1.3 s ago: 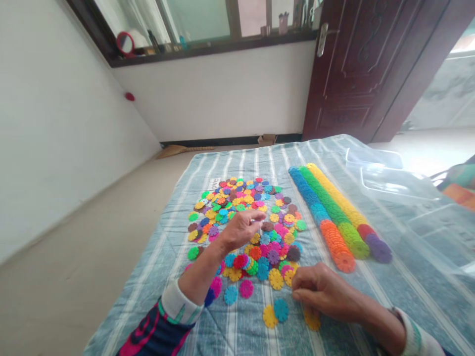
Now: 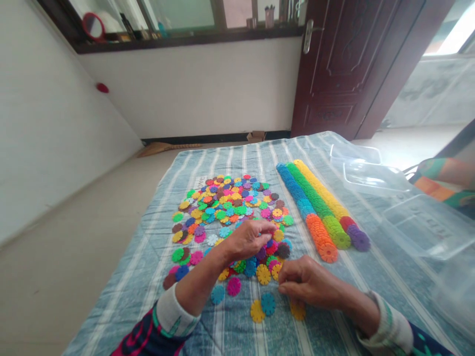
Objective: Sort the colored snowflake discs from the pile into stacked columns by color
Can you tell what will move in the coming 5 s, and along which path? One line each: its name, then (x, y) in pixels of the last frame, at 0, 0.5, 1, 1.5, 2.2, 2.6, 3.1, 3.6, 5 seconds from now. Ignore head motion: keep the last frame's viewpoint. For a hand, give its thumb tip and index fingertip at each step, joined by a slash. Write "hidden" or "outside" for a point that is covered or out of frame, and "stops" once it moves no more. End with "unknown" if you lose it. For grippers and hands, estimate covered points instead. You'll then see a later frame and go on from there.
left hand: (268, 235)/(277, 232) (261, 244)/(269, 245) (245, 242)/(253, 241) (246, 238)/(254, 231) (244, 262)/(257, 254) (243, 262)/(251, 265) (253, 259)/(265, 256) (267, 272)/(273, 276) (287, 235)/(291, 226)

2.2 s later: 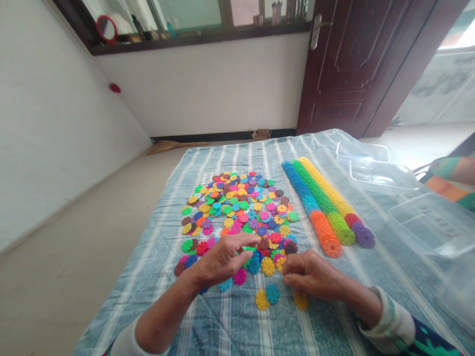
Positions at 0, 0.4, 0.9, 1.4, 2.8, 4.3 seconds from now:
pile of mixed-color snowflake discs: (237, 220) (239, 221) (238, 219) (238, 220) (232, 217) (226, 219)
left hand: (249, 253)/(262, 246) (248, 253)/(256, 256) (258, 250)/(269, 248) (271, 263)/(277, 267) (291, 229)/(295, 221) (283, 291)/(288, 264)
right hand: (286, 282)/(290, 286) (287, 283)/(289, 287) (287, 282)/(291, 287) (287, 289)/(294, 292) (284, 286)/(287, 288) (282, 294)/(285, 289)

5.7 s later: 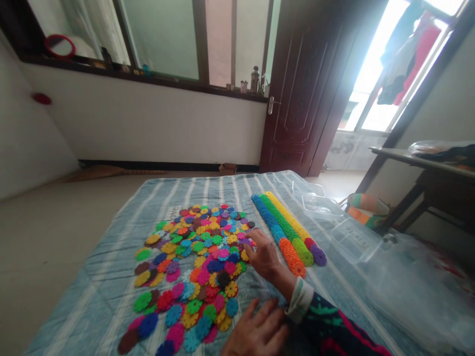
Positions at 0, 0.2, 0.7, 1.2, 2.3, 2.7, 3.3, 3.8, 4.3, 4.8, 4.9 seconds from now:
pile of mixed-color snowflake discs: (196, 265) (196, 267) (194, 265) (189, 261) (195, 263) (195, 265) (188, 267) (190, 268) (188, 270) stops
left hand: (278, 333)/(282, 326) (282, 334)/(284, 335) (250, 307)/(256, 306) (243, 305)/(250, 299) (246, 306)/(252, 302) (247, 309)/(252, 303) (247, 306)/(252, 304) (245, 303)/(251, 309) (247, 306)/(251, 307) (252, 307)/(252, 312) (253, 307)/(252, 311)
right hand: (246, 245)/(242, 242) (241, 242)/(241, 234) (236, 233)/(242, 224) (222, 239)/(226, 237) (243, 218)/(239, 222) (236, 214)/(239, 208) (208, 228)/(205, 225) (211, 215)/(212, 215) (211, 227)/(207, 223) (224, 245)/(217, 241) (229, 246)/(224, 242)

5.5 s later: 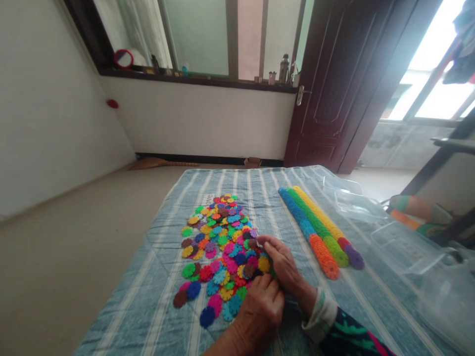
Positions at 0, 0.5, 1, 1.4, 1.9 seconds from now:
left hand: (282, 295)/(283, 299) (284, 299)/(285, 306) (278, 290)/(278, 298) (241, 253)/(243, 259) (227, 256)/(233, 247)
right hand: (264, 243)/(257, 242) (272, 243)/(268, 244) (270, 248)/(266, 248) stops

